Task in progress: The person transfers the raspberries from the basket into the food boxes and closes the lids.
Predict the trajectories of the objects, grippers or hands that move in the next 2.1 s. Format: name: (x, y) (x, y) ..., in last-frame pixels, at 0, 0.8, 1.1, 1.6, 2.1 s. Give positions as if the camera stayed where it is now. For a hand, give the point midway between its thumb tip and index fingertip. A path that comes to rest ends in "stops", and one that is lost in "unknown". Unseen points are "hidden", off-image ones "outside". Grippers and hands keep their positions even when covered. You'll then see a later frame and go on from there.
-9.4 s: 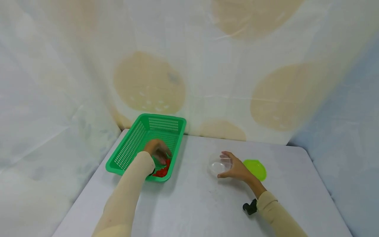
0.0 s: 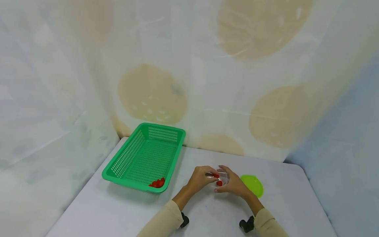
red raspberry: (216, 176) (217, 179) (218, 180) (212, 187) (212, 187)
left hand: (219, 177) (219, 182) (219, 182) (223, 169) (209, 138)

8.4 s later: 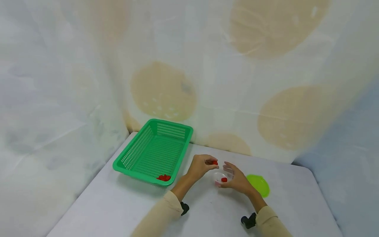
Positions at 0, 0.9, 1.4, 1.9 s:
red raspberry: (216, 163) (217, 169) (215, 174) (215, 174)
left hand: (219, 164) (221, 169) (223, 165) (193, 142)

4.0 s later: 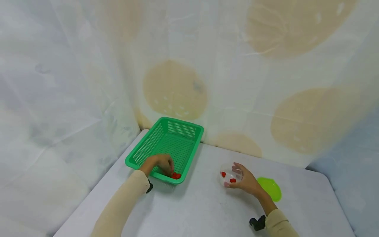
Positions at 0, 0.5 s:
left hand: (172, 173) (184, 154)

